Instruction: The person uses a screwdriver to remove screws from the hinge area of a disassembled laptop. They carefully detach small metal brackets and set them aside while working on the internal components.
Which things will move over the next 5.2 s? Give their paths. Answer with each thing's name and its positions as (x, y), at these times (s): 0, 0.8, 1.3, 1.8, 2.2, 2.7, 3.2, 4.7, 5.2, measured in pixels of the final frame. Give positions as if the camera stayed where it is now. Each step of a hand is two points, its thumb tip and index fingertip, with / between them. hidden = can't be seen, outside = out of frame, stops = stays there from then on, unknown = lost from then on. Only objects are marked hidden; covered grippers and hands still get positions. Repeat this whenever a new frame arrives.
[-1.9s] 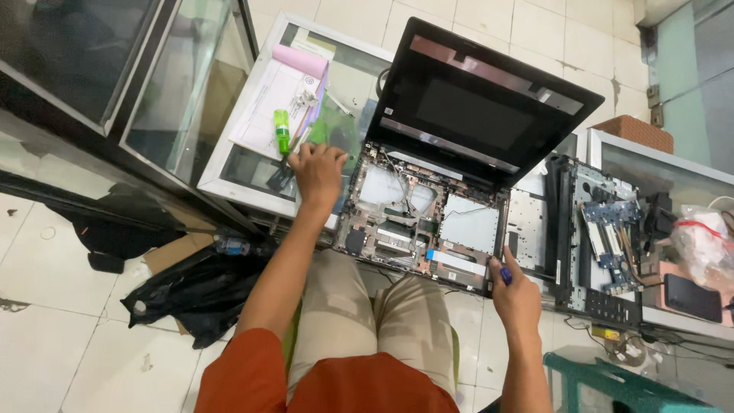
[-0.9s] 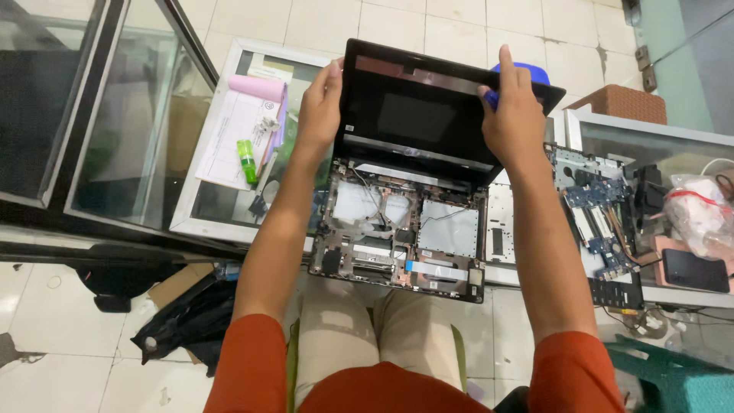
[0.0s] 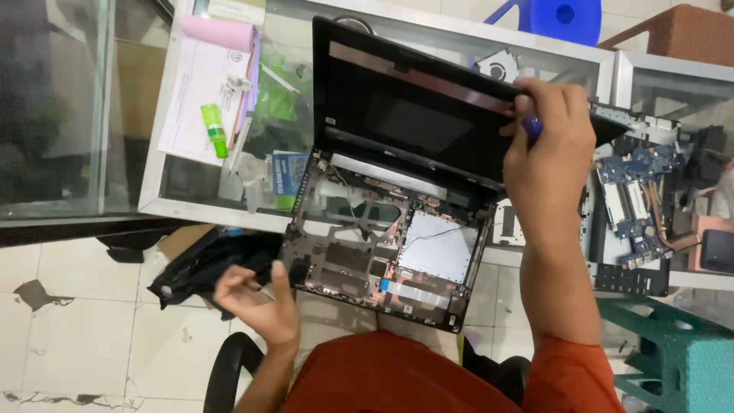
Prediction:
open disassembled laptop with red lid: (408, 184) (402, 211) (401, 214) (406, 205) (411, 199) (421, 189) (422, 179) (410, 147) (404, 146)
blue-handled screwdriver: (531, 126) (495, 272) (482, 300) (593, 227) (605, 179) (611, 112) (607, 79) (494, 207) (490, 209)
left hand: (273, 268)/(242, 279) (314, 280)/(297, 264) (310, 277)/(296, 260) (309, 275)/(291, 261) (309, 274)/(287, 258) (310, 275)/(290, 260) (316, 273)/(288, 257) (324, 270)/(295, 247) (308, 259)/(277, 232)
right hand: (532, 104)/(515, 87) (485, 228)/(476, 210) (499, 277)/(468, 240) (553, 212)/(541, 192) (564, 168)/(548, 159) (576, 103)/(560, 117) (574, 72)/(561, 89) (493, 213)/(483, 187) (486, 221)/(477, 193)

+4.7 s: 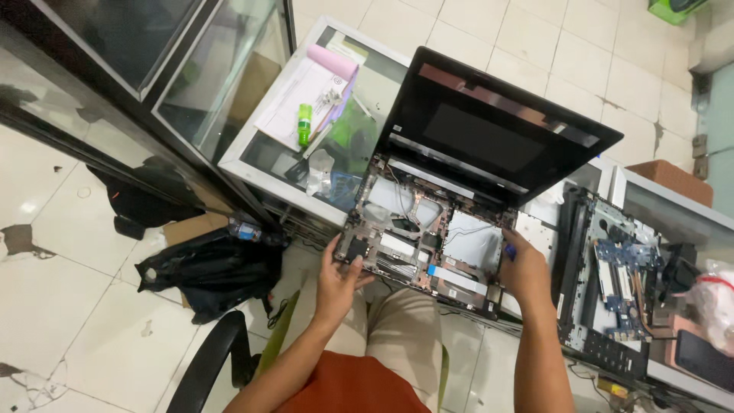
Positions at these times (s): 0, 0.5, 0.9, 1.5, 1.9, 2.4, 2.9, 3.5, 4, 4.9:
open disassembled laptop with red lid: (452, 184) (451, 181) (449, 184) (441, 188) (441, 188) (439, 186) (437, 186) (441, 184) stops
blue-handled screwdriver: (509, 251) (506, 250) (502, 255) (514, 304) (487, 307) (500, 277) (496, 267) (526, 273) (483, 275) (586, 342)
left hand: (357, 260)/(333, 238) (350, 244)/(325, 219) (350, 243)/(329, 216) (336, 241)/(317, 215) (335, 239)/(316, 214) (343, 241)/(324, 219) (340, 240)/(323, 218) (340, 242)/(319, 217) (324, 214)/(308, 199) (358, 148)/(358, 143)
right hand: (508, 255)/(502, 233) (502, 259)/(498, 235) (499, 261)/(492, 241) (503, 293)/(507, 291) (475, 291)/(485, 281) (501, 283)/(503, 271) (499, 282)/(498, 261) (522, 275)/(527, 261) (470, 262)/(475, 251) (602, 353)/(625, 356)

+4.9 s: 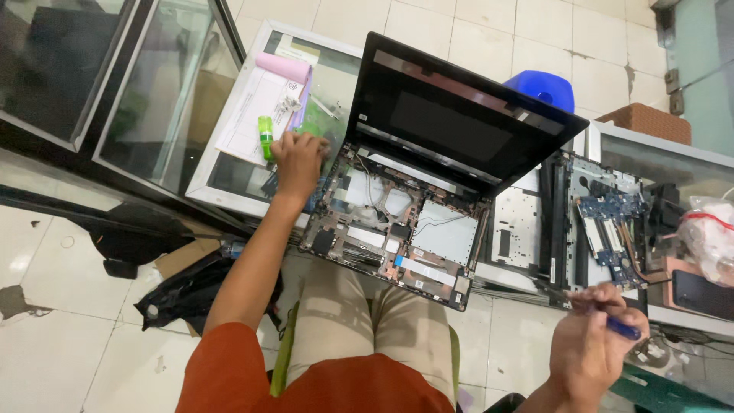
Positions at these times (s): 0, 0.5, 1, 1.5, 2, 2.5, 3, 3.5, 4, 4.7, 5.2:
blue-handled screwdriver: (579, 307) (572, 306) (538, 312) (509, 336) (507, 334) (525, 324) (567, 223) (563, 198) (537, 186) (533, 195) (523, 194)
left hand: (328, 151)/(327, 146) (334, 161)/(328, 157) (364, 241)/(359, 244) (402, 313)/(408, 309) (423, 325)/(413, 318) (440, 278)/(441, 278) (481, 210)/(490, 206) (470, 214)/(485, 207) (473, 211)/(485, 204) (473, 217)/(483, 202) (470, 217)/(480, 206)
right hand: (595, 316)/(617, 316) (608, 314)/(628, 317) (586, 334)/(603, 333) (562, 361)/(577, 358) (562, 356)/(572, 350) (575, 354)/(586, 358) (587, 227)/(605, 227) (577, 195)/(589, 188) (537, 185)/(548, 176) (538, 190)/(567, 204) (531, 190)/(553, 188)

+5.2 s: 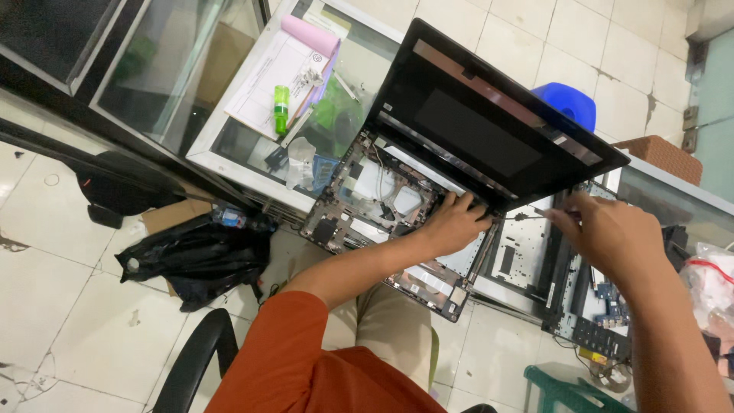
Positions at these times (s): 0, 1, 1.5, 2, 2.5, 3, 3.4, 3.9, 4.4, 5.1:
blue-handled screwdriver: (539, 216) (528, 245) (515, 239) (509, 235) (509, 235) (535, 248) (564, 271) (558, 278) (553, 279) (509, 264)
left hand: (477, 228)/(489, 218) (464, 212)/(485, 195) (461, 197)/(478, 189) (461, 195)/(477, 188) (462, 196)/(476, 188) (491, 223)/(491, 218) (483, 225)/(490, 220) (487, 219)/(490, 217) (479, 217)/(485, 213) (470, 184)/(459, 182)
right hand: (550, 214)/(571, 215) (544, 252)/(543, 256) (533, 244)/(524, 249) (532, 248)/(522, 255) (533, 249)/(524, 252) (558, 262)/(551, 265) (586, 287)/(581, 290) (583, 297)/(577, 297) (578, 300)/(573, 300) (535, 289)/(524, 286)

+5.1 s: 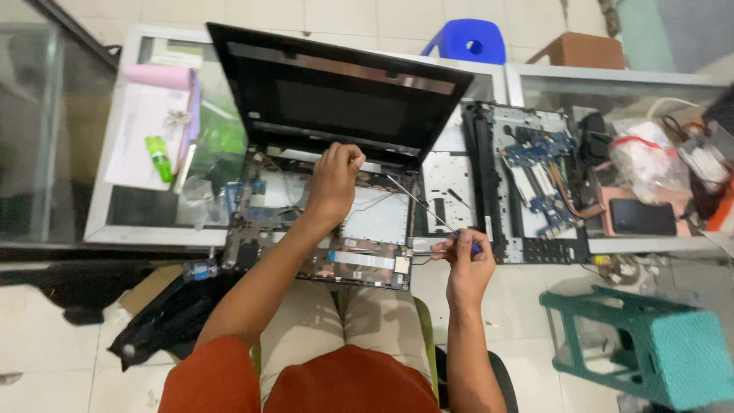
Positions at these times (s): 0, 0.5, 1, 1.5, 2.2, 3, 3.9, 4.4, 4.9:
blue-handled screwdriver: (438, 218) (411, 226) (411, 230) (393, 245) (378, 324) (399, 344) (404, 338) (420, 309) (451, 302)
left hand: (362, 158)/(357, 160) (193, 182)/(196, 184) (208, 166)/(212, 162) (215, 173)/(197, 170) (322, 339)/(315, 329) (354, 355)/(345, 348) (364, 328)/(362, 325) (332, 276)/(336, 279) (353, 267)/(362, 275)
right hand: (468, 233)/(461, 234) (430, 231)/(428, 236) (433, 240)/(434, 243) (416, 264)/(420, 254) (408, 335)/(412, 333) (421, 356)/(425, 362) (410, 349)/(419, 347) (449, 321)/(461, 312) (487, 314)/(511, 317)

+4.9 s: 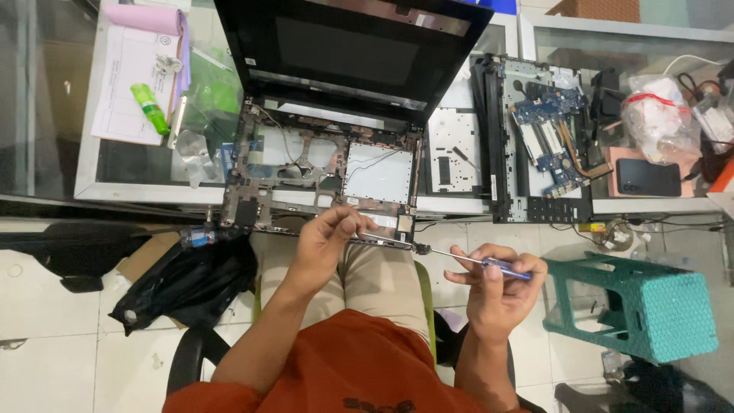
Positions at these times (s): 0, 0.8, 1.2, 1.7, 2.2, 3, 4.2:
blue-handled screwdriver: (453, 255) (464, 246) (468, 219) (477, 228) (487, 246) (480, 235) (494, 245)
left hand: (352, 220)/(361, 230) (371, 218)/(369, 217) (401, 194)/(397, 193) (397, 192)/(402, 197) (396, 212)/(403, 214) (411, 221)/(407, 213) (408, 237)/(403, 229)
right hand: (489, 265)/(514, 267) (502, 254)/(521, 255) (505, 228)/(510, 226) (527, 239)/(536, 238) (538, 262)/(549, 262) (527, 246)/(532, 242) (551, 258)/(566, 254)

